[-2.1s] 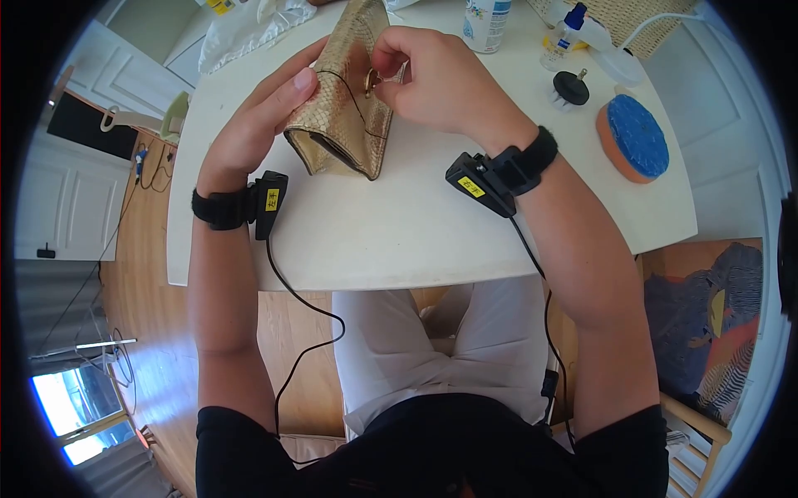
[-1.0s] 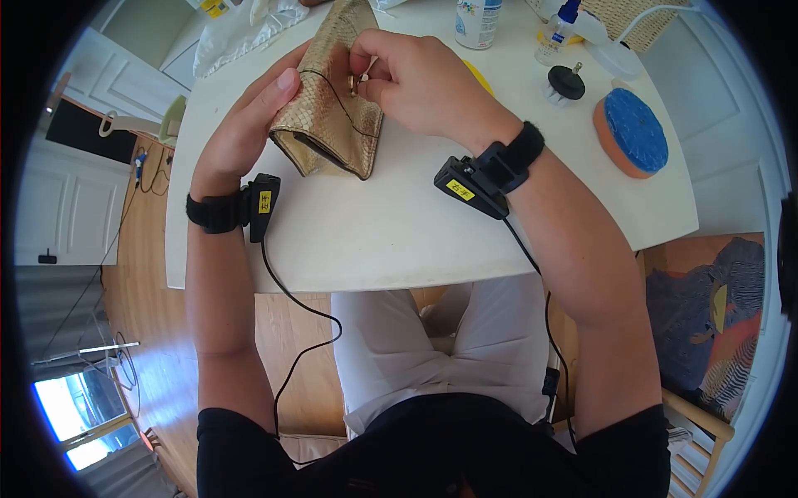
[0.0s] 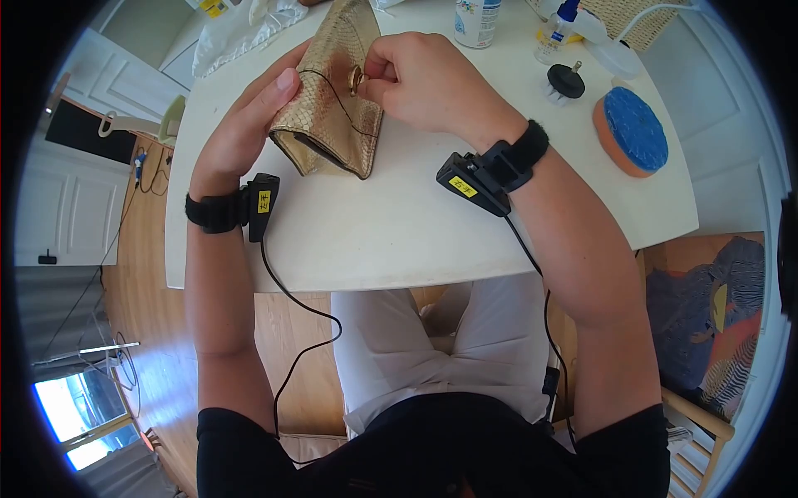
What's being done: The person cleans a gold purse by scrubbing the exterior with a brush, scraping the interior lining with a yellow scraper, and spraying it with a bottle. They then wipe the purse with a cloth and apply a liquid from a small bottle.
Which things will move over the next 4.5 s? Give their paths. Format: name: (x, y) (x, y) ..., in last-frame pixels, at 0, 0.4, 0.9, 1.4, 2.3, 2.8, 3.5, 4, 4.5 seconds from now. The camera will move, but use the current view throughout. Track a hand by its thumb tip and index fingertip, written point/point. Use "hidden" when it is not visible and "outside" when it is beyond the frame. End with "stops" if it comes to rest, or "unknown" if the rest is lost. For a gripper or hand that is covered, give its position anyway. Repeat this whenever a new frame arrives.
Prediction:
right hand: (372, 90)/(374, 78) (365, 86)/(377, 77) (368, 88)/(376, 76) (363, 79)/(372, 91) (368, 91)/(376, 80) (365, 87)/(375, 84) (366, 73)/(378, 84) (369, 81)/(379, 75) (369, 83)/(380, 68)

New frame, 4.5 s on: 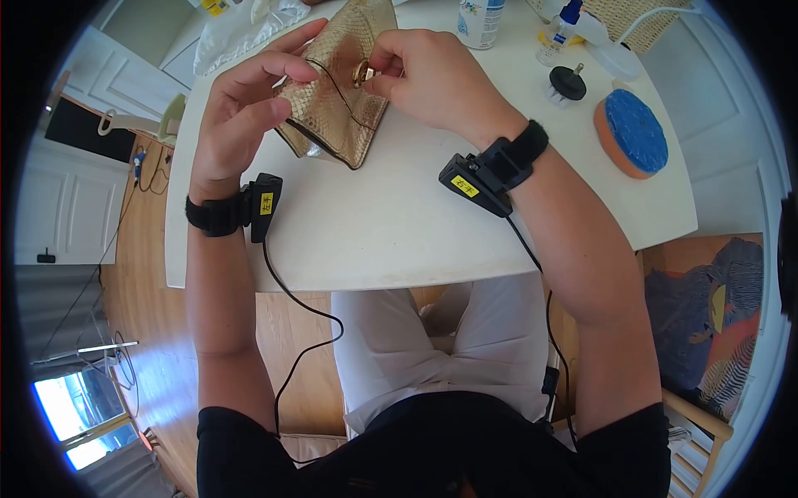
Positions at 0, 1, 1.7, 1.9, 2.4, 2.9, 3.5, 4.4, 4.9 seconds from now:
gold purse: (339, 85) (341, 86) (340, 87) (345, 85) (348, 78) (325, 78) (307, 65) (301, 58) (308, 62)
yellow plastic scraper: (478, 72) (478, 72) (478, 72) (478, 72) (458, 85) (408, 43) (388, 47) (363, 36) (364, 62)
left hand: (279, 109)/(311, 73) (280, 109)/(312, 75) (292, 104)/(314, 74) (292, 104)/(314, 76) (291, 103)/(313, 74) (245, 92)/(269, 64) (222, 74)/(241, 40) (238, 58)/(243, 42) unknown
right hand: (372, 83)/(383, 68) (370, 69)/(377, 97) (375, 77)/(382, 79) (420, 51)/(430, 52) (473, 86)/(469, 71) (408, 22)/outside (428, 26)/(429, 25) (385, 51)/(386, 60) (367, 85)/(383, 75)

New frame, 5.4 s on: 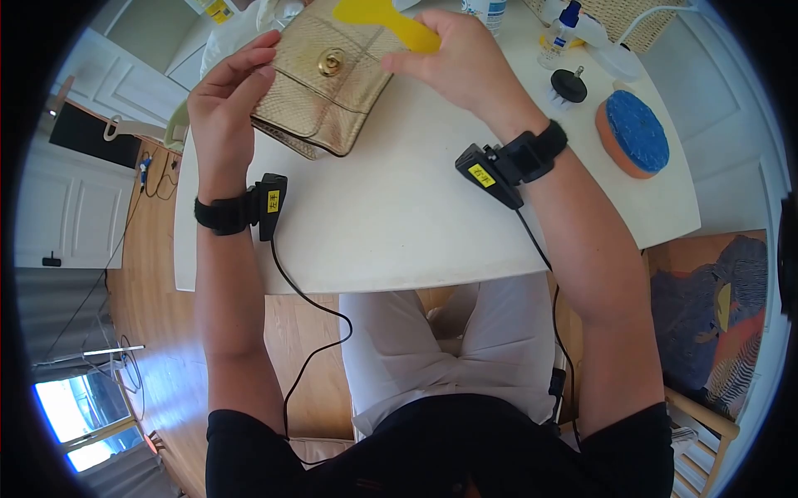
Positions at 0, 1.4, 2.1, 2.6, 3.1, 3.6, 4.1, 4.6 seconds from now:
gold purse: (324, 75) (317, 77) (320, 73) (340, 78) (339, 84) (337, 81) (321, 94) (290, 75)
yellow plastic scraper: (389, 20) (380, 65) (377, 64) (418, 61) (370, 22) outside (349, 38) (352, 93)
left hand: (263, 69)/(267, 49) (253, 73)/(266, 56) (254, 68)/(266, 53) (319, 98)/(312, 35) (215, 68)/(252, 39) (233, 77)/(254, 51) (197, 72)/(234, 94) (194, 73)/(228, 70)
right hand: (388, 66)/(400, 50) (388, 88)/(409, 65) (376, 77)/(383, 74) (392, 49)/(391, 45) (391, 40)/(385, 29) (418, 16)/(417, 4) (376, 43)/(375, 35) (395, 96)/(395, 91)

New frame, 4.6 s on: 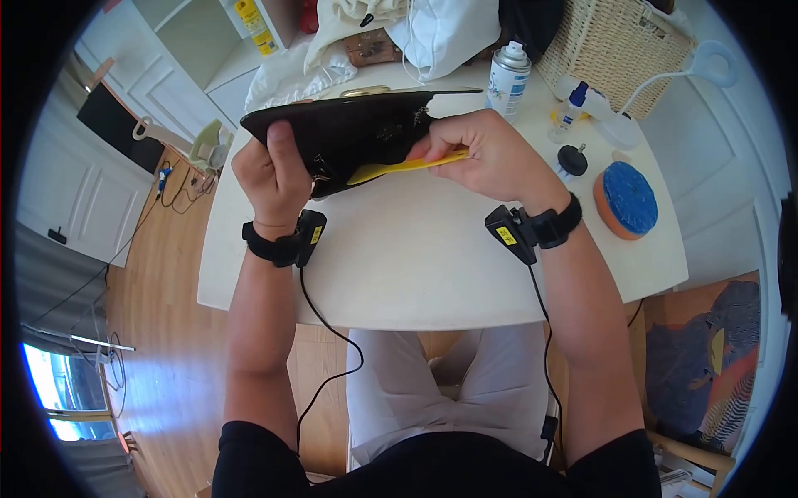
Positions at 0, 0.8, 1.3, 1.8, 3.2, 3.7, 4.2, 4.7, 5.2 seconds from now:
gold purse: (355, 139) (377, 132) (373, 135) (378, 145) (368, 133) (348, 130) (357, 130) (367, 131) (397, 149)
yellow plastic scraper: (405, 166) (524, 184) stops
round black brush with white bristles: (571, 162) (571, 162) (569, 157) (480, 111) (453, 162) (501, 155) (539, 152) stops
left hand: (276, 117)/(300, 120) (268, 128)/(340, 119) (323, 149)/(352, 100) (329, 155)/(358, 106) (302, 156)/(328, 107) (310, 132)/(301, 97) (333, 150)/(317, 99) (339, 157)/(330, 99) (369, 161)/(368, 109)
right hand: (434, 168)/(434, 164) (486, 97)/(498, 113) (570, 168)/(572, 143) (467, 128)/(470, 97) (452, 181)/(443, 154) (510, 140)/(512, 122) (407, 210)/(382, 164) (408, 195)/(388, 147) (412, 176)/(419, 158)

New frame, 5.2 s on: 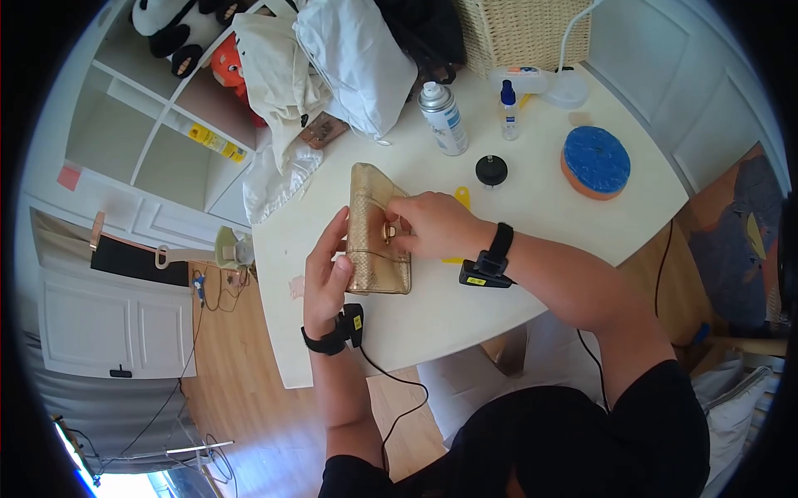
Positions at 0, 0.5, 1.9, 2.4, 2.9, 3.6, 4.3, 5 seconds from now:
gold purse: (378, 232) (386, 232) (369, 218) (363, 249) (363, 238) (337, 241) (381, 251) (384, 233)
round black brush with white bristles: (491, 172) (491, 172) (362, 183) (331, 239) (356, 151) (344, 335) (415, 312) (451, 279)
left hand: (360, 261)/(342, 209) (365, 263)/(350, 209) (363, 269)/(349, 275) (359, 291)/(352, 288) (356, 288)/(351, 285) (340, 271)/(338, 283) (343, 260)/(348, 257) (328, 249)/(326, 249)
right hand: (400, 243)/(399, 226) (409, 232)/(404, 220) (378, 206)/(361, 160) (347, 227)/(322, 198) (376, 155)/(353, 131) (370, 318)/(331, 299) (437, 320)/(417, 276) (466, 292)/(456, 245)

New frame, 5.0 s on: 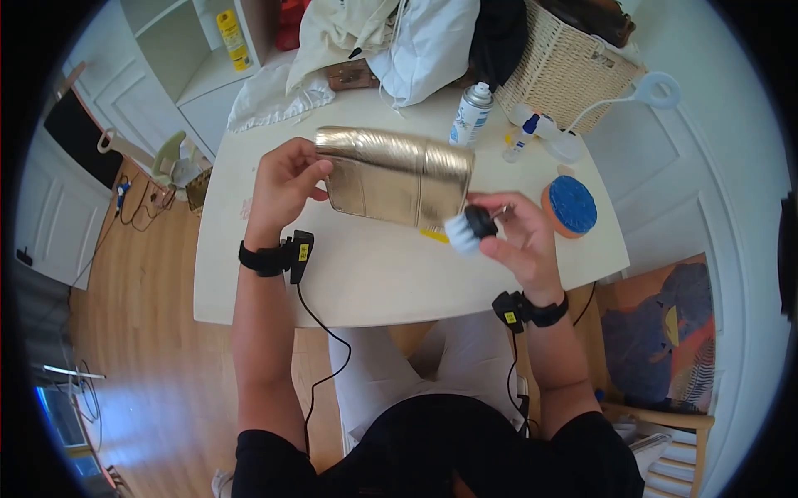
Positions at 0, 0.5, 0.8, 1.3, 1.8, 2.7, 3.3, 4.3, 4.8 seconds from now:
gold purse: (394, 177) (358, 147) (367, 154) (363, 142) (365, 148) (361, 155) (352, 157) (367, 166) (364, 167)
round black brush with white bristles: (473, 228) (347, 150) (432, 100) (351, 180) (373, 186) (386, 78) (373, 132) (506, 192) (515, 192)
left hand: (331, 168)/(328, 168) (317, 151)/(311, 160) (319, 152)/(312, 160) (320, 149)/(313, 158) (321, 149)/(316, 157) (304, 145)/(312, 155) (304, 147)/(312, 155) (312, 141)/(310, 166) (290, 147)/(294, 145)
right hand: (479, 246)/(480, 204) (360, 162)/(356, 125) (422, 114)/(430, 88) (372, 183)/(364, 154) (402, 188)/(386, 171) (379, 96)/(373, 70) (382, 159)/(374, 130) (506, 193)/(505, 172) (529, 141)/(544, 130)

